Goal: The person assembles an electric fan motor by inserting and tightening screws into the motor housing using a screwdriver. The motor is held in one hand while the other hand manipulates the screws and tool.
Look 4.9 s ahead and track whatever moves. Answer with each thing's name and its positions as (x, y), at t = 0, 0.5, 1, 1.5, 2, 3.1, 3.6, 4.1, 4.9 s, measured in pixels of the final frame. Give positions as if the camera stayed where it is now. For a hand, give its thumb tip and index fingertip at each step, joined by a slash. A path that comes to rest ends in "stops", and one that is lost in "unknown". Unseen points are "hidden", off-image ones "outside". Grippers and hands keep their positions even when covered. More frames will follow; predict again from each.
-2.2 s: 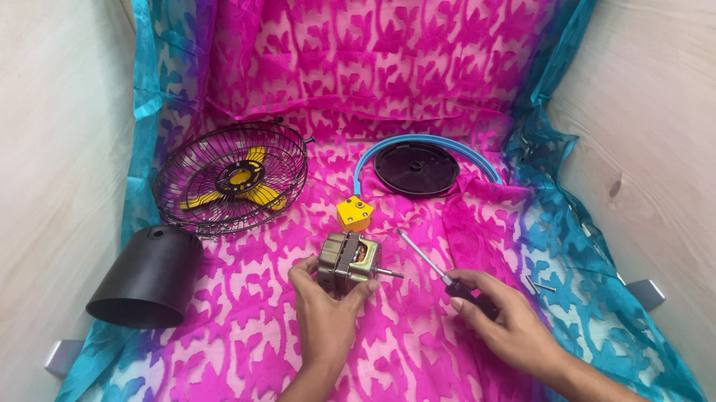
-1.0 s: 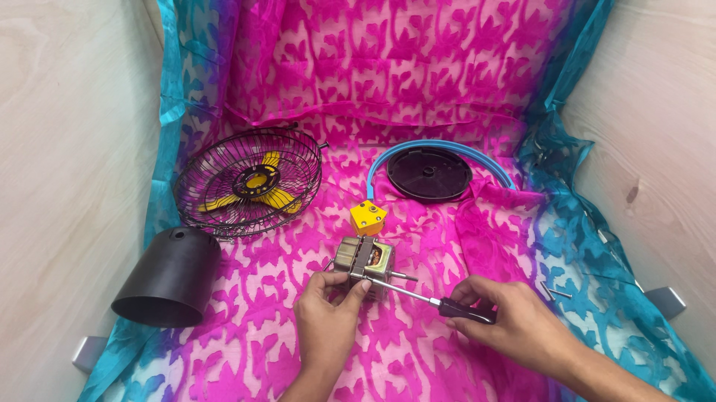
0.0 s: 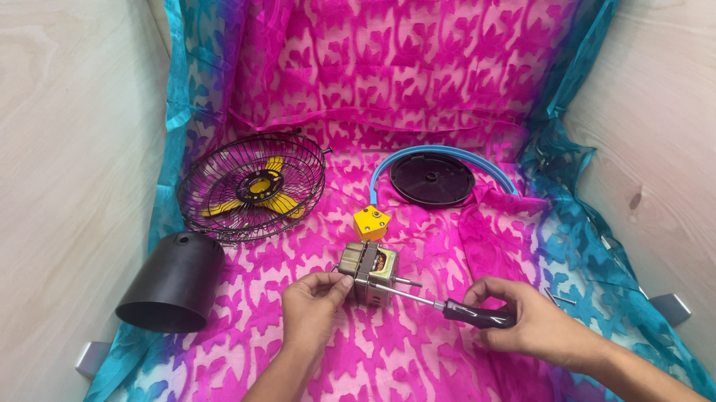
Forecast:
right hand: (475, 338)/(465, 311) (482, 320)/(461, 302) (486, 321)/(466, 308) (476, 330)/(473, 314) (479, 338)/(475, 323) (471, 319)/(464, 307) (473, 312)/(464, 315) (469, 314)/(465, 315) (473, 307)/(465, 308)

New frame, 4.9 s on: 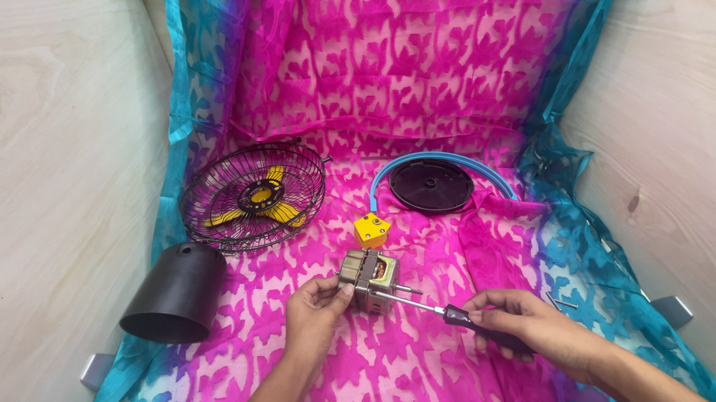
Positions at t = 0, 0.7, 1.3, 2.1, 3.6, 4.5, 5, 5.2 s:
right hand: (476, 315)/(469, 317) (471, 325)/(468, 319) (474, 317)/(469, 322) (478, 331)/(473, 318) (474, 318)/(465, 325) (478, 336)/(464, 315) (476, 322)/(461, 315) (482, 336)/(462, 315)

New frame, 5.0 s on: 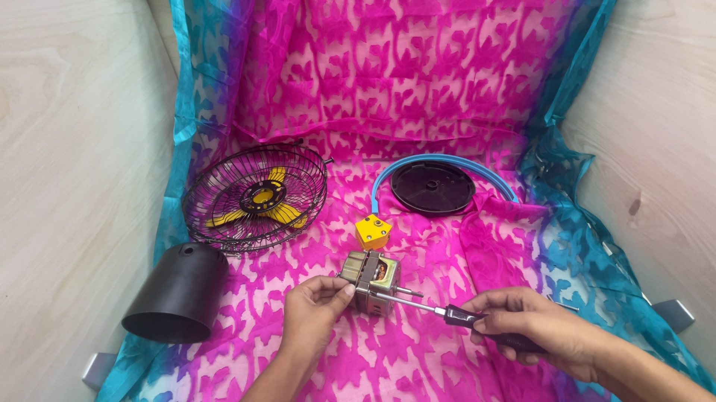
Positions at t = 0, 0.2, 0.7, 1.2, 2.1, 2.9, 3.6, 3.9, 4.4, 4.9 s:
right hand: (477, 323)/(462, 315) (483, 337)/(463, 316) (476, 322)/(468, 323) (477, 325)/(469, 310) (477, 337)/(472, 316) (469, 327)/(462, 315) (480, 319)/(472, 321) (474, 335)/(462, 318) (469, 321)/(461, 324) (471, 314)/(471, 329)

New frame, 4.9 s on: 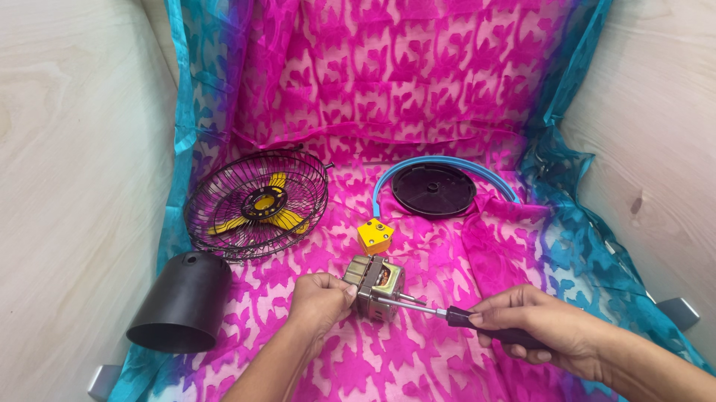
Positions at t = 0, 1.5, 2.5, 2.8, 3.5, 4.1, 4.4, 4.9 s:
metal fan motor: (374, 286) (374, 290) (366, 297) stops
black-handled screwdriver: (450, 316) (459, 304) (453, 315) (452, 311) (456, 308) (455, 311) stops
left hand: (355, 289)/(352, 291) (391, 307)/(360, 260) (388, 318)/(355, 267) (387, 319)/(356, 266) (390, 318)/(359, 265) stops
right hand: (473, 317)/(474, 332) (483, 318)/(476, 312) (479, 334)/(469, 326) (486, 345)/(482, 315) (493, 340)/(491, 319) (490, 345)/(486, 325) (494, 321)/(483, 322) (487, 328)/(480, 327)

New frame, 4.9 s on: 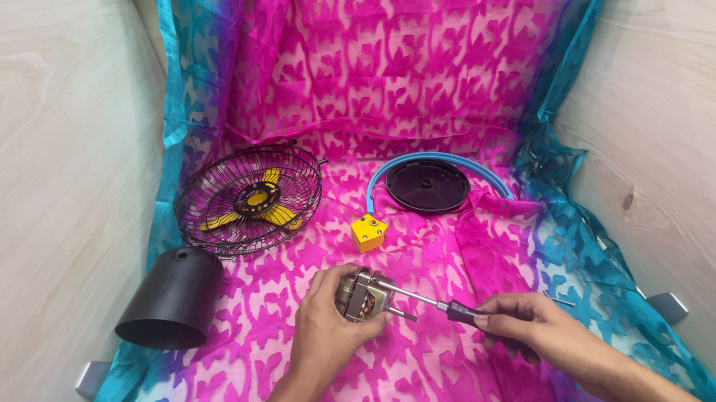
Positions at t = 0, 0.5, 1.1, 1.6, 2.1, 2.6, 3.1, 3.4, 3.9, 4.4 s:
right hand: (480, 322)/(473, 322) (485, 328)/(479, 320) (488, 324)/(482, 319) (480, 326)/(478, 317) (475, 337)/(473, 326) (480, 337)/(476, 316) (476, 327)/(475, 321) (481, 322)/(475, 319) (476, 329)/(474, 322) (475, 336)/(471, 320)

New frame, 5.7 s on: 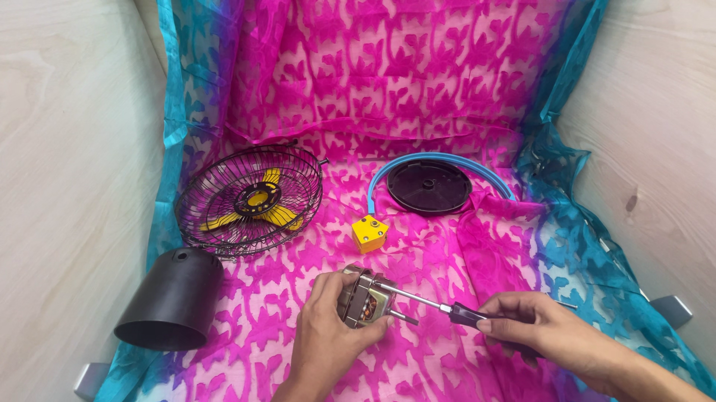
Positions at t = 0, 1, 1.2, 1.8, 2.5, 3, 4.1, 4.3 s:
right hand: (484, 330)/(482, 323) (480, 340)/(481, 327) (486, 314)/(480, 323) (482, 323)/(475, 325) (478, 325)/(476, 323) (478, 317)/(475, 322) (479, 323)/(476, 330) (481, 344)/(476, 320)

